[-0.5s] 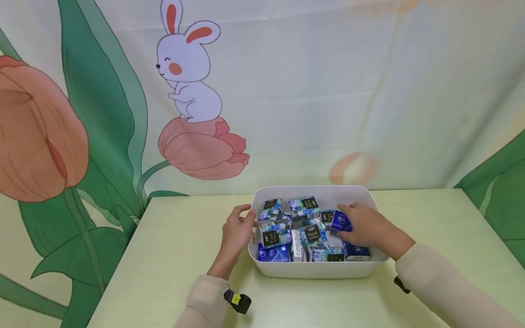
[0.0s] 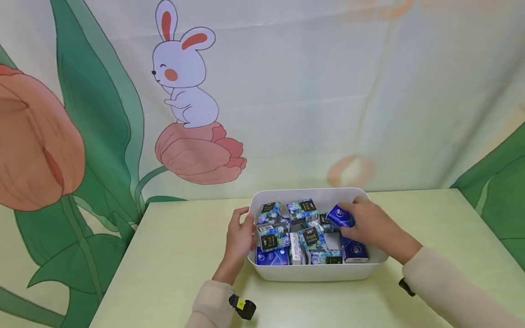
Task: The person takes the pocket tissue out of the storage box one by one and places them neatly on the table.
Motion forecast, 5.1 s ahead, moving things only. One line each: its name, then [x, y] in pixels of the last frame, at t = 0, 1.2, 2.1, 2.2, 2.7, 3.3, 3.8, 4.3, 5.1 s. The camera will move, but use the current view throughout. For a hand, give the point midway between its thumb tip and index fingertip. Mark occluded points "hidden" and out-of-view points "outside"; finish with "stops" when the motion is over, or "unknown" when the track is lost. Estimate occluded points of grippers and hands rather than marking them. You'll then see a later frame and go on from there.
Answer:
blue tissue pack: [340, 217] [392, 214] [394, 218] stops
floral tissue pack: [312, 238] [312, 238] [312, 238] [312, 238] [315, 238] [330, 234] [407, 191] [424, 216] [415, 220]
right hand: [327, 210] [371, 209] [314, 245] [312, 248] [308, 253] [315, 227] [385, 187] [407, 207] [390, 200]

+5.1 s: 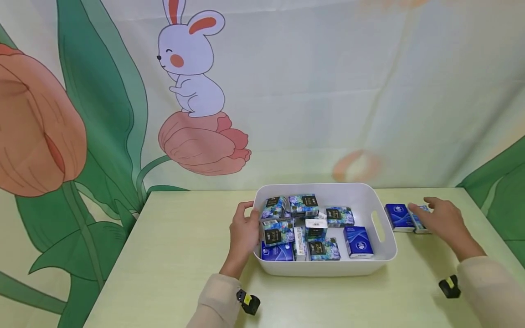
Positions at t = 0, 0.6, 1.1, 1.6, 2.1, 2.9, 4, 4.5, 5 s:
blue tissue pack: [358, 241] [358, 241] [354, 241] [347, 237] [359, 218] [445, 218] hidden [437, 220] [437, 220]
right hand: [395, 198] [333, 200] [333, 233] [334, 237] [345, 215] [423, 212] [358, 185] [319, 200] [299, 219]

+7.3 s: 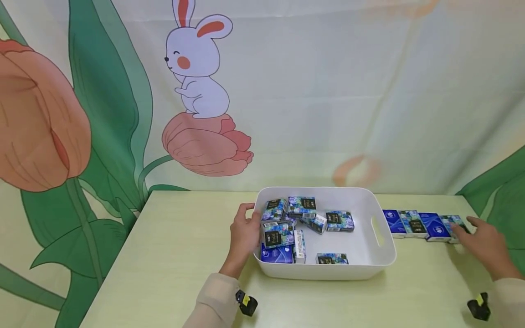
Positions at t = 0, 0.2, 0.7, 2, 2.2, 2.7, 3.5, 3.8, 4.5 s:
floral tissue pack: [339, 221] [339, 221] [339, 221] [337, 214] [351, 206] [420, 226] [404, 248] stops
right hand: [432, 212] [411, 196] [336, 181] [327, 213] [338, 204] [397, 222] [383, 229] [367, 206] [317, 241]

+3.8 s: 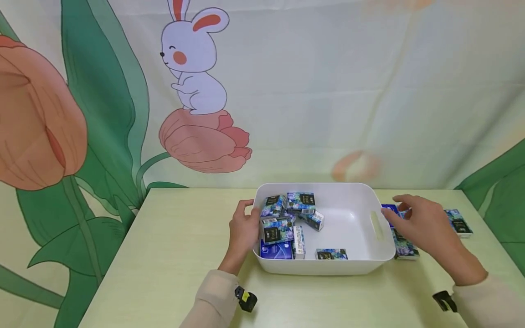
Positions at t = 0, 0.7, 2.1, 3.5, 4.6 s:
floral tissue pack: [331, 254] [331, 254] [419, 221] [428, 246] [428, 246]
right hand: [366, 202] [316, 238] [396, 212] [380, 199] [290, 201]

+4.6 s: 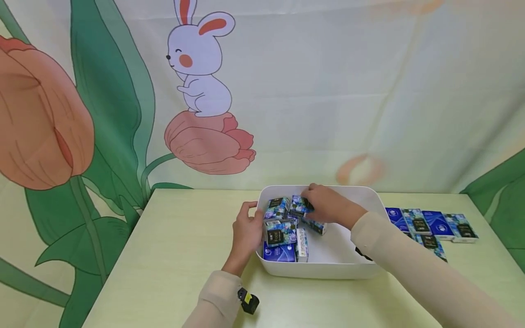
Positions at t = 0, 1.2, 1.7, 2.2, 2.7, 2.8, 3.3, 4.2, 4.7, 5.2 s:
floral tissue pack: [301, 205] [401, 200] [467, 225] [467, 250] [454, 252] stops
floral tissue pack: [314, 224] [314, 224] [314, 224] [314, 224] [314, 224] [314, 224] [314, 224] [314, 224] [313, 225] [338, 208]
right hand: [294, 203] [378, 202] [438, 221] [442, 243] [430, 238] [429, 234] [379, 193] [305, 201] [302, 221] [326, 206]

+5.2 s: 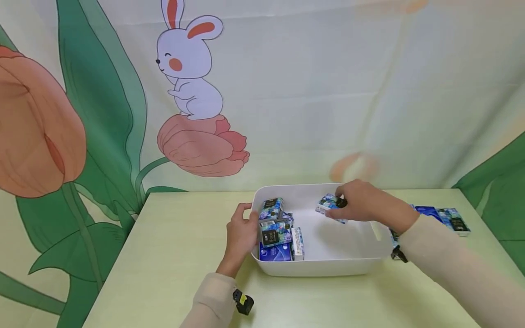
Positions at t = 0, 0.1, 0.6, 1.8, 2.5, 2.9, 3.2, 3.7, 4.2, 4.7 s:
floral tissue pack: [331, 207] [346, 204] [443, 210] [467, 246] [472, 248] stops
floral tissue pack: [276, 233] [276, 233] [276, 233] [276, 233] [276, 233] [275, 234] [277, 232] [340, 213] [424, 246] [410, 268]
right hand: [320, 205] [332, 203] [415, 205] [437, 220] [292, 207] [269, 228] [274, 226] [325, 210] [396, 240] [388, 257]

